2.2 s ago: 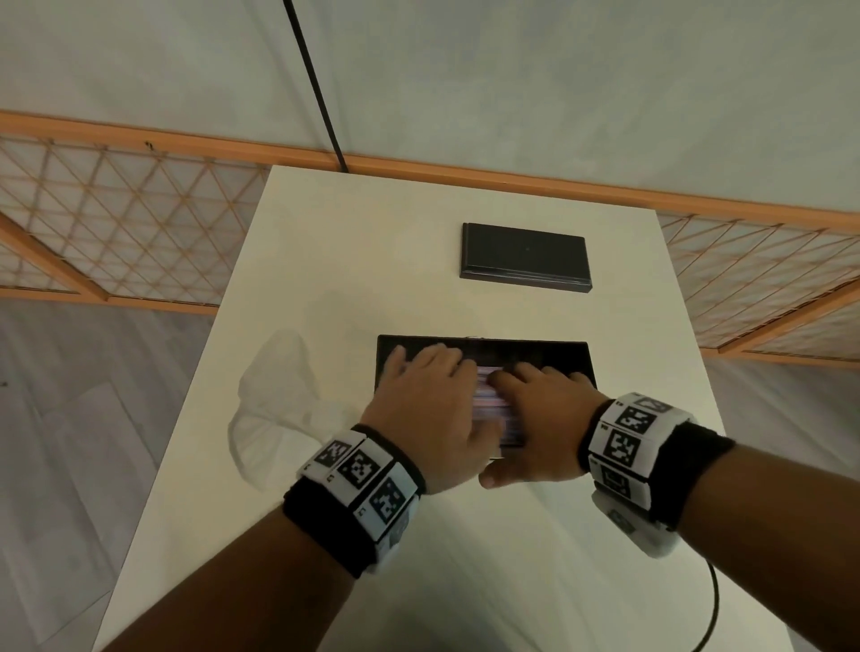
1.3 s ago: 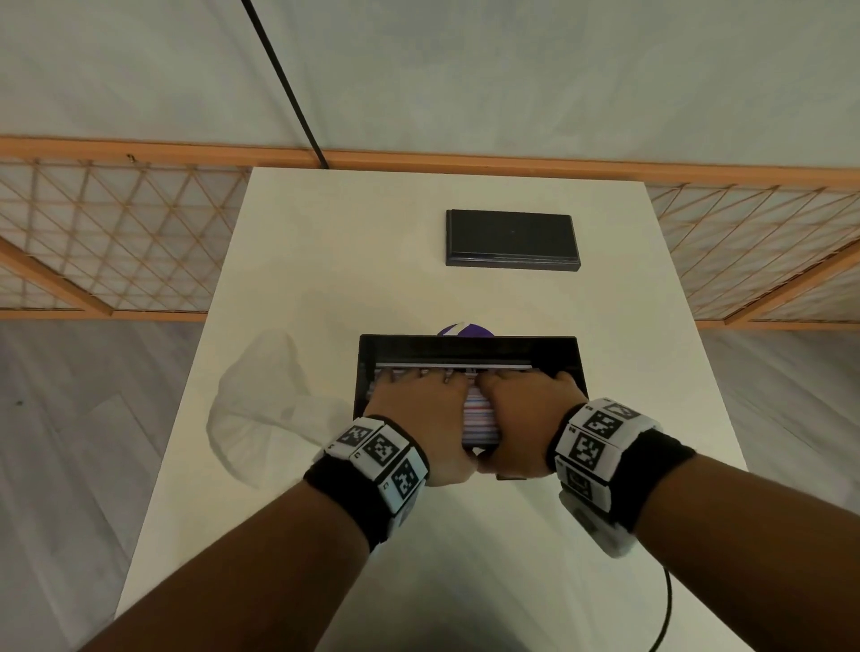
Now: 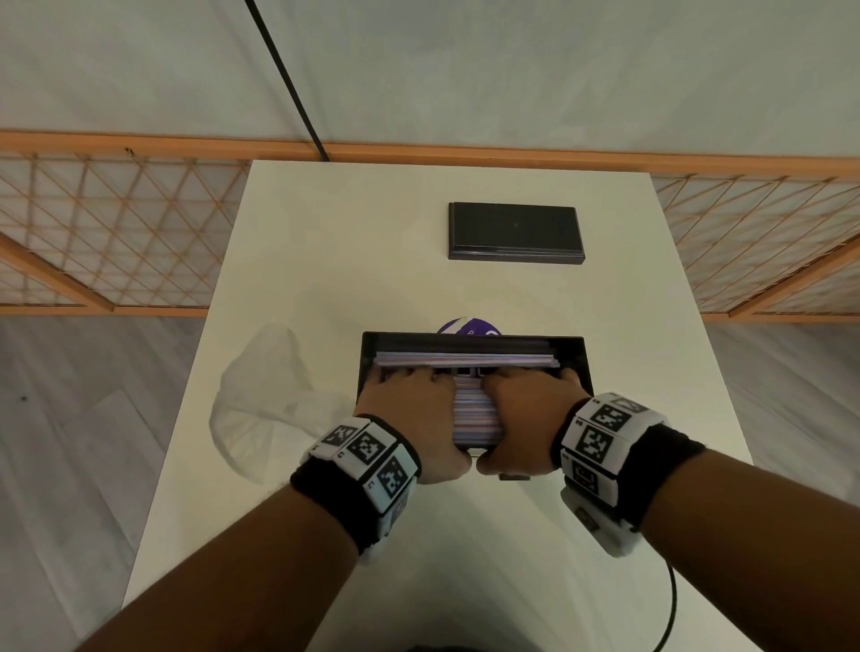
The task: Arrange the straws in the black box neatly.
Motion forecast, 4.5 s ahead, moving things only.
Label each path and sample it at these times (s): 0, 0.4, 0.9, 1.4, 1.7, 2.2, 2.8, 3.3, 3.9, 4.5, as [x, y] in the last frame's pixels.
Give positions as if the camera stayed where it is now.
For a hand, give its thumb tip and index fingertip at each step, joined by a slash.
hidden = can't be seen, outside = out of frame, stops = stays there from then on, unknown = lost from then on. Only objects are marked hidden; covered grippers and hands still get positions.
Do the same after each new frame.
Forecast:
left hand: [471, 452]/[454, 391] [471, 449]/[450, 397] [469, 447]/[455, 411] [471, 452]/[454, 410] [470, 453]/[450, 410] [466, 449]/[453, 398] [464, 451]/[447, 420] [462, 452]/[446, 423] [461, 460]/[448, 419] [457, 453]/[438, 431]
right hand: [475, 465]/[483, 413] [475, 461]/[485, 404] [478, 462]/[494, 431] [476, 465]/[491, 429] [476, 464]/[488, 428] [479, 464]/[495, 432] [484, 459]/[503, 431] [481, 461]/[495, 432] [479, 462]/[489, 433] [477, 462]/[494, 439]

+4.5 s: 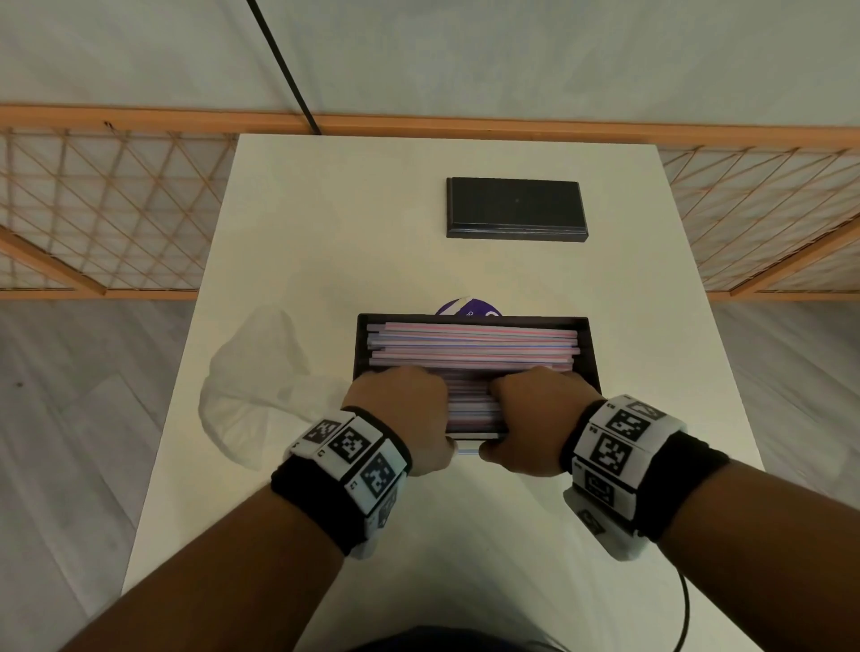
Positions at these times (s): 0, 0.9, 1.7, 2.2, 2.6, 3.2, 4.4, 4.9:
left hand: [457, 437]/[438, 415] [475, 440]/[460, 404] [459, 450]/[444, 422] [463, 448]/[443, 408] [462, 454]/[443, 426] [459, 464]/[441, 434] [440, 338]/[439, 341] [421, 324]/[414, 296]
right hand: [478, 446]/[495, 422] [486, 443]/[496, 419] [479, 453]/[498, 428] [479, 458]/[494, 427] [482, 457]/[499, 434] [488, 447]/[506, 424] [459, 440]/[475, 388] [424, 449]/[453, 341]

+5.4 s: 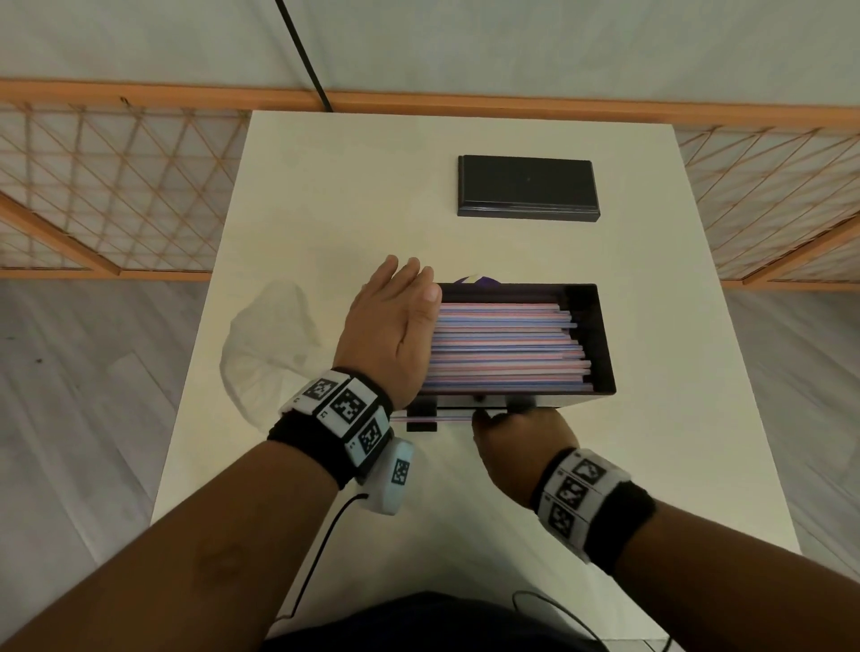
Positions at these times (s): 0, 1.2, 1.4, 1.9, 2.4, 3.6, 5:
bundle of pink and blue straws: [494, 347] [486, 343] [484, 343] [483, 338] [497, 293] [480, 324] [469, 324]
open black box: [496, 345] [494, 345] [492, 344] [484, 339] [503, 289] [494, 326] [488, 326]
left hand: [428, 288]/[429, 269] [403, 280]/[408, 264] [405, 280]/[402, 261] [396, 272]/[395, 294] [384, 224]/[411, 260] [365, 254]/[409, 244] [402, 245]/[428, 278]
right hand: [501, 458]/[500, 446] [433, 417]/[453, 335] [438, 395]/[458, 322] [590, 332]/[589, 355] [629, 269]/[625, 298] [511, 449]/[508, 444] [481, 291]/[479, 311]

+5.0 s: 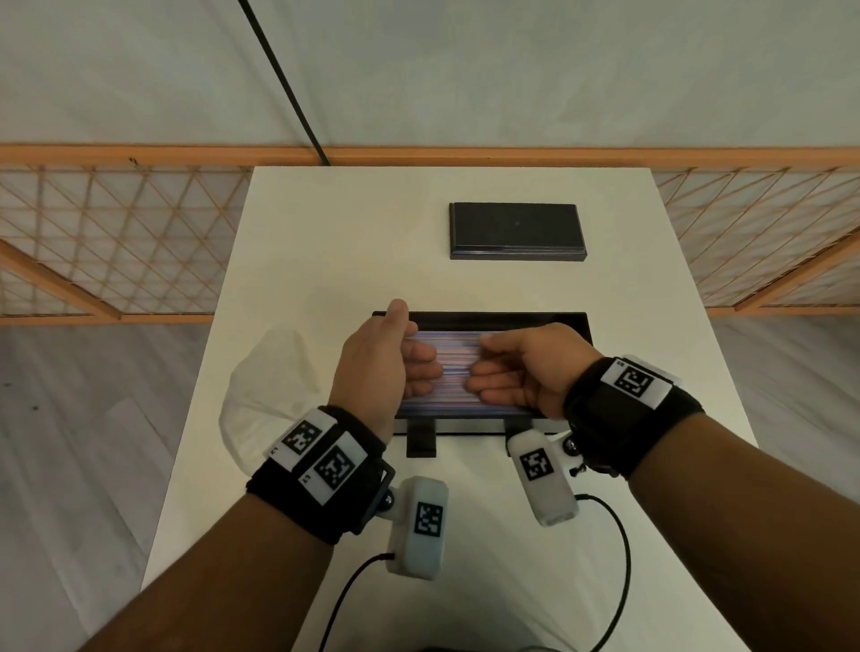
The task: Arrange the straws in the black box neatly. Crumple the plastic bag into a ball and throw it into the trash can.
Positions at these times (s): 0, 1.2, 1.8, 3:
clear plastic bag: [269, 397] [269, 397] [276, 419] [300, 401]
left hand: [396, 299]/[422, 328] [408, 303]/[432, 334] [320, 421]/[261, 396] [315, 319]/[346, 339]
right hand: [474, 339]/[473, 357] [485, 318]/[479, 329] [574, 224]/[558, 258] [297, 403]/[285, 403]

